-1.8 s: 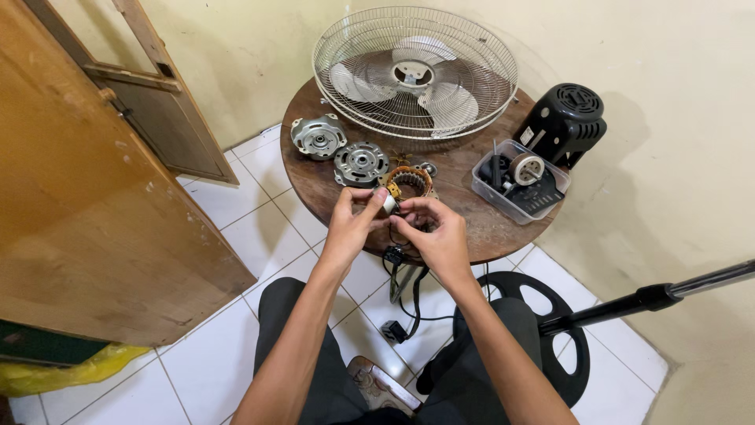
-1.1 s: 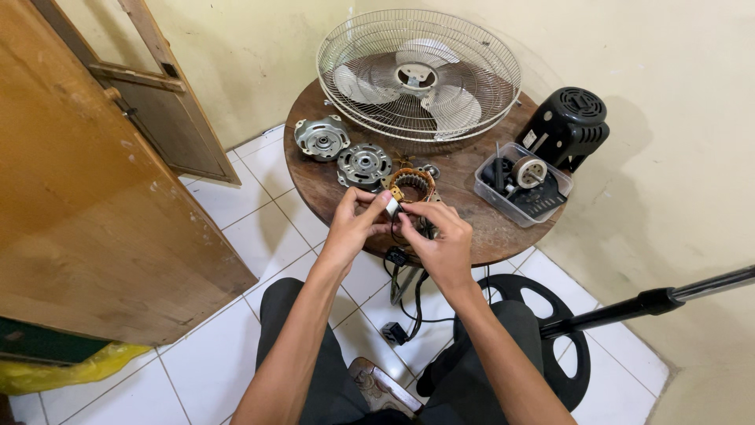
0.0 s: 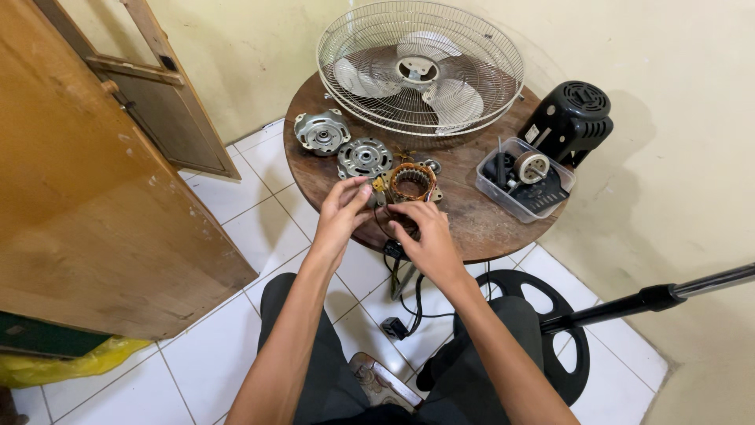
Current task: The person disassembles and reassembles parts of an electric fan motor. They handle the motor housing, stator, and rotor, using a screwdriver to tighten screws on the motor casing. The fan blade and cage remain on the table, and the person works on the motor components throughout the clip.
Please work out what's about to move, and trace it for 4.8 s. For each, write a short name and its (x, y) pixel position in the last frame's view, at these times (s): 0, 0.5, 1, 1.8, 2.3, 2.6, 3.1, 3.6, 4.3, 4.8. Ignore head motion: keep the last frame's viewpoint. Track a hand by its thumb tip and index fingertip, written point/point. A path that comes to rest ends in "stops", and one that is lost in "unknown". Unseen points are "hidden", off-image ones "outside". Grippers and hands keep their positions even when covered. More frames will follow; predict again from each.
black power cord and wire bundle: (407, 257) (404, 261) (402, 259) (426, 238) (431, 238) (431, 242) (430, 246) (442, 245) (473, 243) (472, 245)
left hand: (365, 188)/(366, 180) (350, 191)/(370, 179) (351, 191)/(367, 188) (377, 209)/(363, 180) (376, 212)/(360, 182) (375, 209)/(356, 180) (406, 228)/(408, 214) (436, 236)/(432, 227) (490, 221)/(485, 232) (493, 227)/(497, 235)
right hand: (393, 225)/(392, 209) (390, 235)/(391, 220) (390, 236)/(391, 224) (445, 225)/(438, 212) (445, 228)/(439, 211) (448, 231)/(440, 215) (421, 266)/(441, 222) (446, 247)/(463, 215) (518, 230)/(511, 221) (490, 260)/(487, 243)

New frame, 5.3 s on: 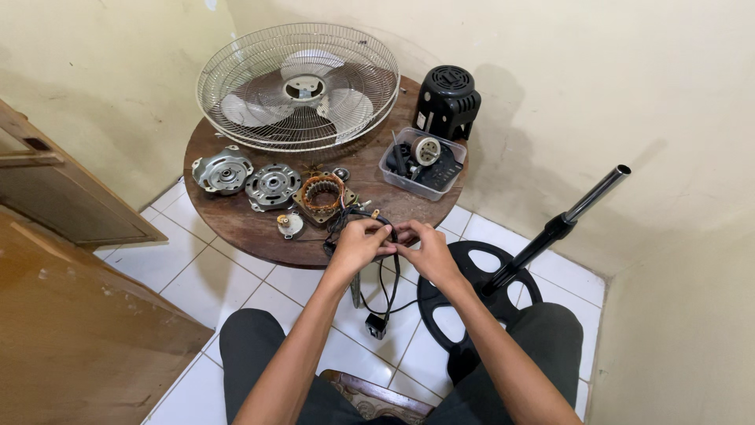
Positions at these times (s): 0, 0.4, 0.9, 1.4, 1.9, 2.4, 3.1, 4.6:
black power cord and wire bundle: (382, 236) (372, 236) (363, 225) (361, 240) stops
left hand: (389, 225)/(392, 231) (367, 219)/(370, 219) (301, 179)/(297, 168) (304, 178)/(301, 162) (304, 175)/(300, 159) (304, 176)/(301, 159) (271, 172)/(276, 157) (180, 179)/(196, 174)
right hand: (395, 246)/(396, 228) (372, 235)/(371, 211) (356, 195)/(355, 193) (340, 165)/(327, 148) (341, 177)/(344, 162) (340, 173)/(340, 158) (333, 167)/(327, 150) (260, 147)/(254, 142)

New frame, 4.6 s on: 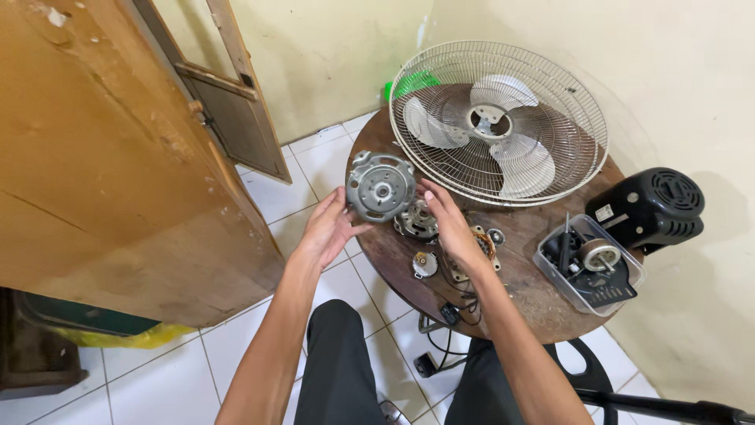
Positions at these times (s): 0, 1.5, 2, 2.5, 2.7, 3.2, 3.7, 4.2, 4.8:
silver motor end cover: (381, 188) (496, 255) (522, 315) (512, 318) (523, 328) (527, 322) (526, 320) (517, 319) (513, 321)
black-handled screwdriver: (565, 247) (565, 247) (565, 247) (565, 247) (559, 253) (555, 247) (570, 247) (537, 271) (555, 276)
left hand: (340, 190)/(354, 187) (505, 231)/(515, 228) (548, 295)/(545, 287) (531, 265)/(569, 257) (536, 269)/(570, 269) (545, 257)/(567, 253) (584, 266)/(581, 233) (549, 286)/(544, 257) (566, 294)/(571, 261)
right hand: (429, 194)/(421, 179) (536, 262)/(534, 232) (556, 323)/(557, 303) (547, 329)/(553, 315) (556, 338)/(565, 322) (530, 350)/(548, 316) (517, 336)/(563, 310) (530, 317)/(548, 304) (535, 312)/(538, 294)

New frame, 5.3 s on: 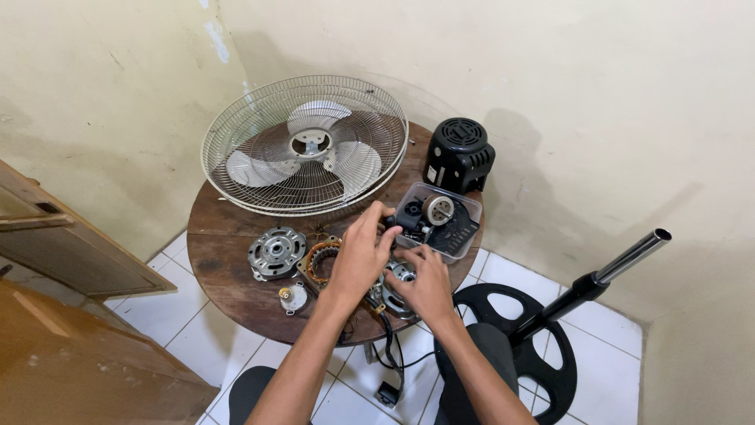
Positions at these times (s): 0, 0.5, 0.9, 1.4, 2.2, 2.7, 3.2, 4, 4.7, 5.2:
black-handled screwdriver: (388, 227) (396, 229) (393, 235) (411, 233) (421, 235) (401, 242) (395, 248) (401, 255) (396, 260) (390, 243)
left hand: (398, 230)/(389, 216) (404, 233)/(406, 219) (409, 237)/(393, 226) (410, 245)/(419, 225) (408, 241)/(426, 221) (403, 248)/(411, 227) (401, 262)/(399, 230) (403, 263)/(408, 230) (399, 231)/(404, 245) (392, 210)/(395, 239)
right hand: (385, 275)/(397, 255) (391, 267)/(398, 261) (390, 267)/(400, 259) (389, 270)/(402, 254) (385, 283)/(401, 256) (392, 301)/(413, 253) (397, 305)/(412, 256) (393, 318)/(413, 257) (383, 311)/(413, 257) (394, 312)/(408, 257)

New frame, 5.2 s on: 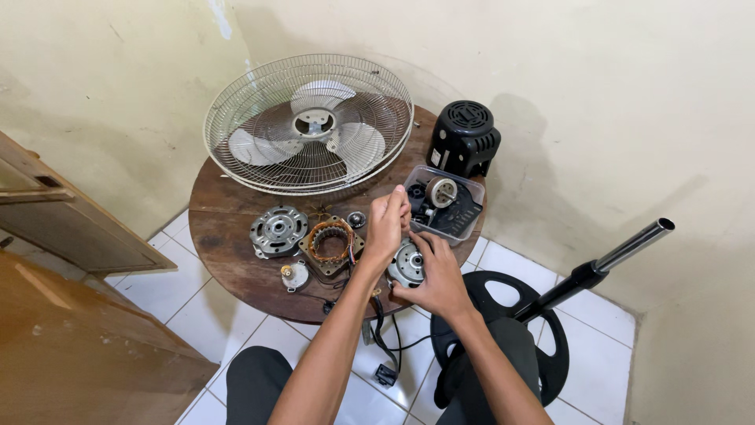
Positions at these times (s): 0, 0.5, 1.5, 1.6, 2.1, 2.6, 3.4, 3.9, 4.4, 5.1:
black-handled screwdriver: (398, 215) (403, 218) (407, 220) (408, 219) (411, 219) (413, 220) (416, 226) (420, 228) (421, 223) (416, 220)
left hand: (398, 186)/(400, 215) (408, 194)/(405, 223) (408, 202)/(410, 222) (408, 200)/(406, 222) (414, 202)/(412, 222) (414, 199)/(416, 222) (422, 205)/(413, 229) (428, 212)/(420, 232) (423, 203)/(434, 218) (426, 222)/(426, 198)
right hand: (396, 286)/(412, 234) (396, 284)/(411, 234) (399, 284)/(418, 233) (401, 283)/(421, 232) (400, 282)/(420, 232) (401, 285)/(421, 233) (404, 287)/(418, 237) (407, 289)/(418, 240) (407, 291)/(420, 237) (404, 290)/(429, 236)

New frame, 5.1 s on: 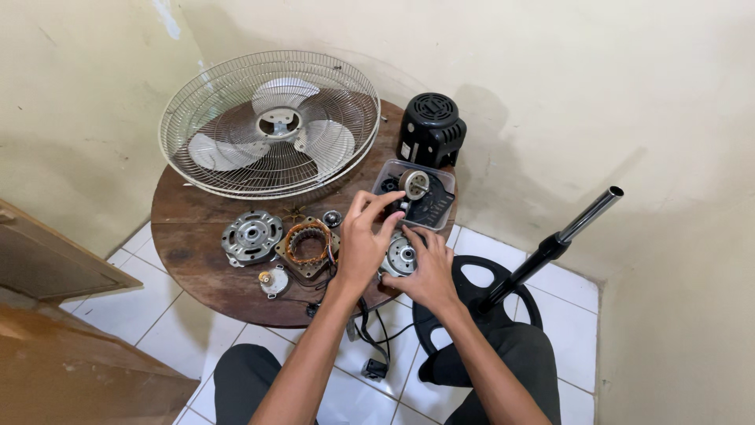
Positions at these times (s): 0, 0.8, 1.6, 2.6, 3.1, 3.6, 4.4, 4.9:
left hand: (403, 214)/(401, 190) (406, 226)/(407, 199) (398, 218)/(400, 205) (400, 196)/(392, 223) (394, 205)/(403, 220) (391, 197)/(382, 226) (410, 222)/(406, 203) (402, 226)/(401, 205)
right hand: (385, 284)/(405, 228) (389, 286)/(402, 229) (387, 285)/(402, 228) (390, 284)/(401, 230) (390, 286)/(400, 230) (390, 286)/(401, 228) (391, 287)/(397, 248) (392, 288)/(394, 250)

